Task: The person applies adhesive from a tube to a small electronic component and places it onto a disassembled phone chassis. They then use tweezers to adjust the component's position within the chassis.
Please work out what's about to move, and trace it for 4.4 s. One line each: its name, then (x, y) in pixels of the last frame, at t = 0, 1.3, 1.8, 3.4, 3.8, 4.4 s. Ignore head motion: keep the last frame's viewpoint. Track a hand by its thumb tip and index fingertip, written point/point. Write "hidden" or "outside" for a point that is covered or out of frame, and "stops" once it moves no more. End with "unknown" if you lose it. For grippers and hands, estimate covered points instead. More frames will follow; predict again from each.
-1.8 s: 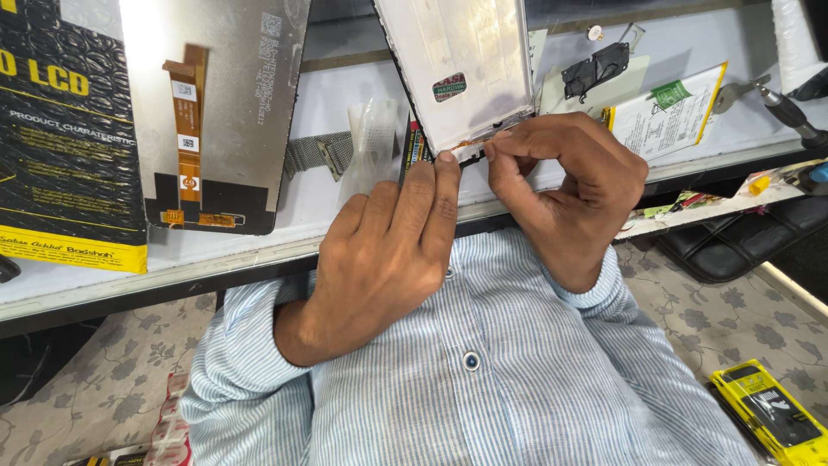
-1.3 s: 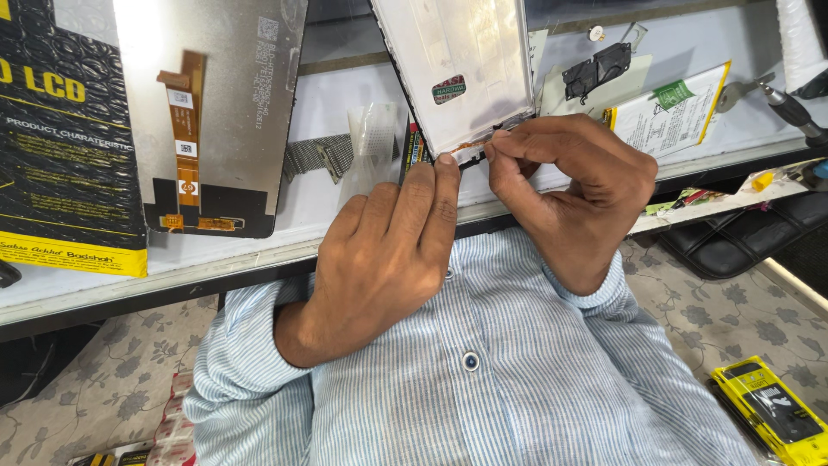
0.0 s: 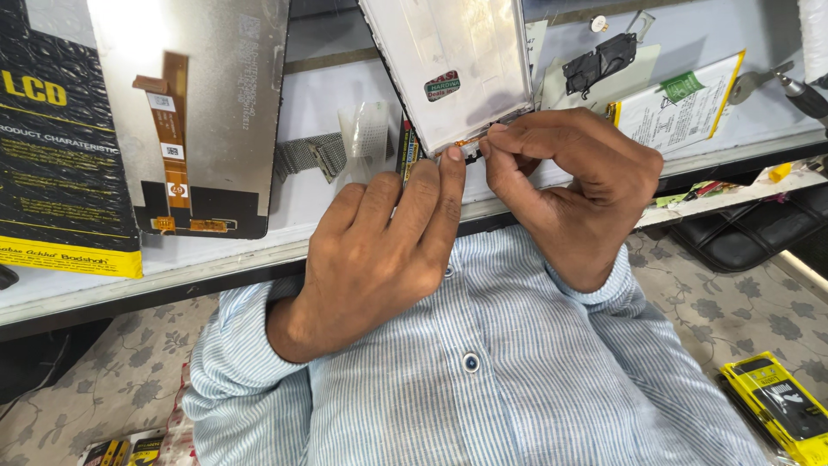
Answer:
small orange flex cable: (471, 138) (476, 142) (481, 141) (499, 146) stops
left hand: (431, 189)/(450, 155) (431, 173)/(458, 144) (430, 183)/(458, 147) (389, 214)/(368, 197) (362, 231)/(329, 217) (459, 324)/(462, 317)
right hand: (496, 146)/(505, 134) (518, 156)/(530, 131) (507, 158)/(519, 136) unknown

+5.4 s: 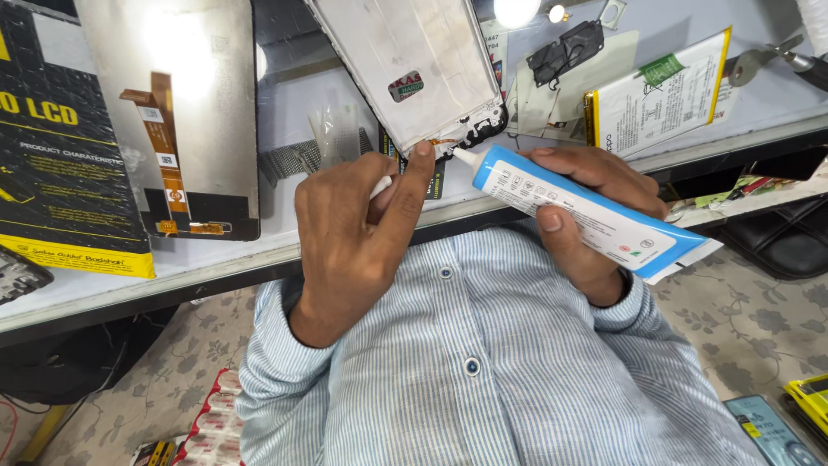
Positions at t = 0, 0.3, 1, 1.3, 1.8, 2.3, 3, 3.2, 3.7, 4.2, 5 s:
blue and white adhesive tube: (582, 214) (579, 211) (579, 208) (581, 208) (584, 206) (594, 204) (594, 204) (596, 205) (600, 206) (646, 222) (676, 188)
small white tube cap: (380, 186) (384, 184) (381, 183) (381, 183) (380, 185) (380, 185) (380, 185) (379, 186) (381, 187) (383, 189) (529, 302)
left hand: (409, 178)/(428, 147) (415, 177)/(432, 147) (415, 178)/(432, 148) (414, 177)/(434, 148) (410, 178)/(432, 149) (402, 176)/(432, 146) (403, 175)/(433, 147) (408, 174)/(434, 147) (404, 176)/(433, 148) (409, 178)/(435, 153) (536, 320)/(535, 278)
right hand: (543, 214)/(547, 158) (529, 208)/(536, 153) (530, 207)/(535, 154) (531, 204)/(539, 155) (538, 203)/(546, 156) (550, 198)/(561, 156) (553, 199)/(564, 154) (558, 197)/(569, 152) (560, 198)/(571, 153) (643, 222)/(635, 163) (752, 164)/(655, 190)

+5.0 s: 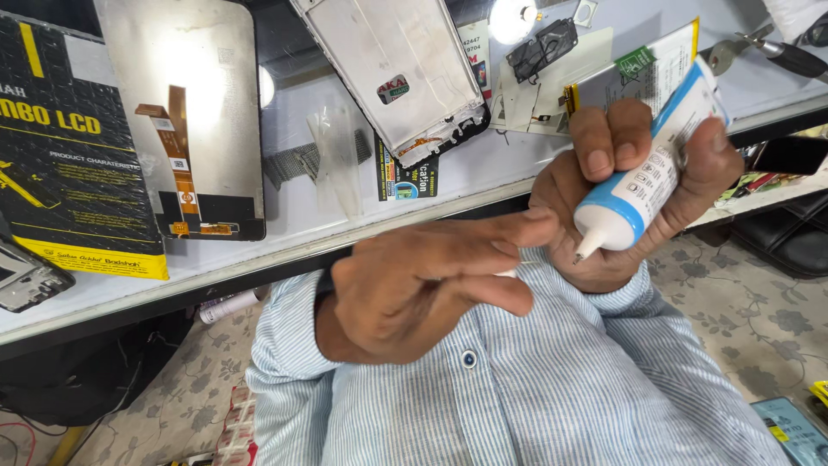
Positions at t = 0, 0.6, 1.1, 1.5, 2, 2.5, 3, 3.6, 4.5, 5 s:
blue and white adhesive tube: (653, 168) (667, 153) (671, 143) (673, 141) (699, 146) (689, 159) (675, 161) (664, 174) outside hidden
small white tube cap: (506, 272) (541, 260) hidden hidden hidden hidden hidden hidden (580, 209) hidden
left hand: (516, 291)/(507, 246) (547, 290)/(524, 262) (526, 268)/(502, 261) (508, 265)/(489, 273) (484, 248)/(489, 242) (477, 242)/(478, 229) (478, 259)/(474, 247) (466, 262)/(466, 256) (473, 295)/(395, 200) (405, 198)/(387, 166)
right hand: (725, 140)/(632, 170) (780, 137)/(626, 165) (769, 124)/(626, 162) (755, 115)/(621, 161) (763, 142)/(622, 161) (750, 159)/(619, 167) (724, 161)/(608, 172) (719, 169)/(598, 185) outside outside

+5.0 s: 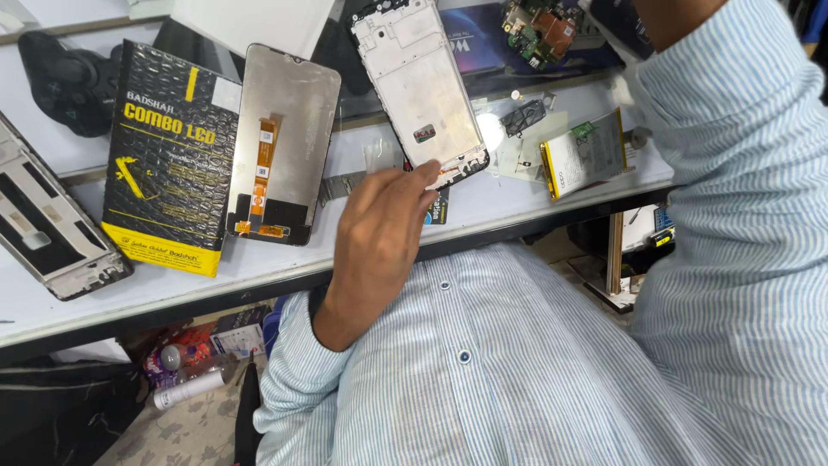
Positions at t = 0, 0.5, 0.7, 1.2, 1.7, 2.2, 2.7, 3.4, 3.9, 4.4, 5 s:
small orange flex cable: (448, 171) hidden hidden hidden hidden hidden (459, 165) (451, 170) (436, 181) stops
left hand: (433, 196)/(427, 163) (430, 201)/(443, 154) (428, 200)/(442, 153) (437, 202)/(447, 161) (442, 205)/(452, 160) (434, 206)/(448, 162) (433, 205)/(446, 163) (430, 204)/(443, 163) (394, 208)/(399, 167) (406, 200)/(404, 174) (423, 198)/(426, 175)

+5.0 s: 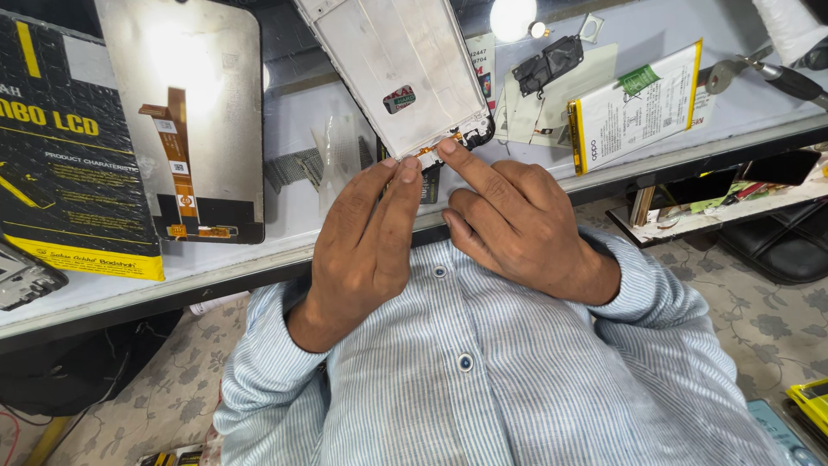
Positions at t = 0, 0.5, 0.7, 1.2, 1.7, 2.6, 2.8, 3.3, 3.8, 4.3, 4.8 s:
small orange flex cable: (427, 150) (429, 149) (428, 147) (436, 146) (442, 144) (444, 137) (442, 137) (434, 144) (431, 142) (427, 148) (430, 149)
left hand: (410, 190)/(409, 170) (415, 178)/(412, 172) (417, 179)/(412, 174) (423, 188)/(418, 173) (446, 187)/(443, 163) (446, 193)/(436, 166) (439, 194)/(432, 170) (431, 193)/(411, 173) (443, 191)/(444, 166) (422, 198)/(400, 195) (410, 211)/(401, 208)
right hand: (449, 206)/(463, 201) (451, 205)/(466, 203) (451, 205)/(465, 203) (452, 204)/(468, 203) (448, 207)/(469, 199) (451, 215)/(472, 201) (452, 215)/(473, 201) (452, 216)/(481, 207) (464, 214)/(510, 226) (462, 209)/(506, 223) (472, 214)/(515, 224)

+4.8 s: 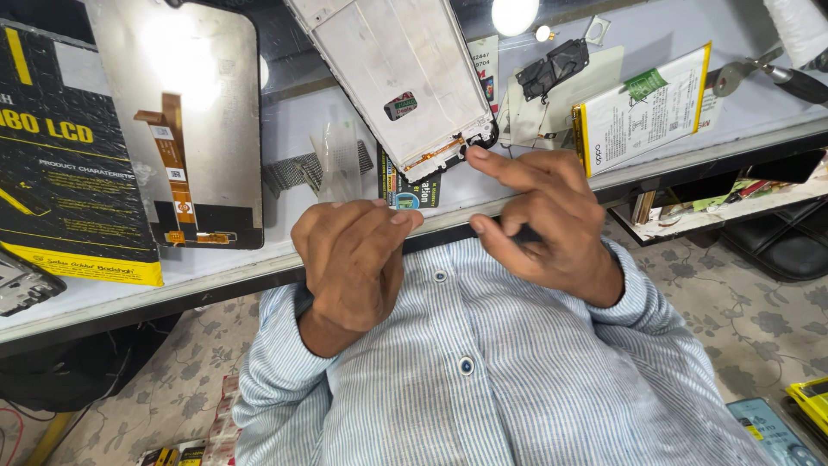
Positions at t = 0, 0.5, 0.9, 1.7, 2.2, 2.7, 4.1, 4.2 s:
left hand: (412, 216)/(403, 214) (474, 282)/(431, 260) (481, 253)/(417, 264) (517, 296)/(425, 256) (513, 288)/(419, 257) (506, 312)/(415, 279) (427, 228)/(418, 207) (433, 216)/(429, 193)
right hand: (475, 218)/(519, 229) (484, 271)/(536, 280) (480, 313)/(512, 257) (443, 361)/(487, 255) (443, 358)/(487, 256) (442, 349)/(483, 250) (467, 182)/(472, 185) (463, 179)/(465, 183)

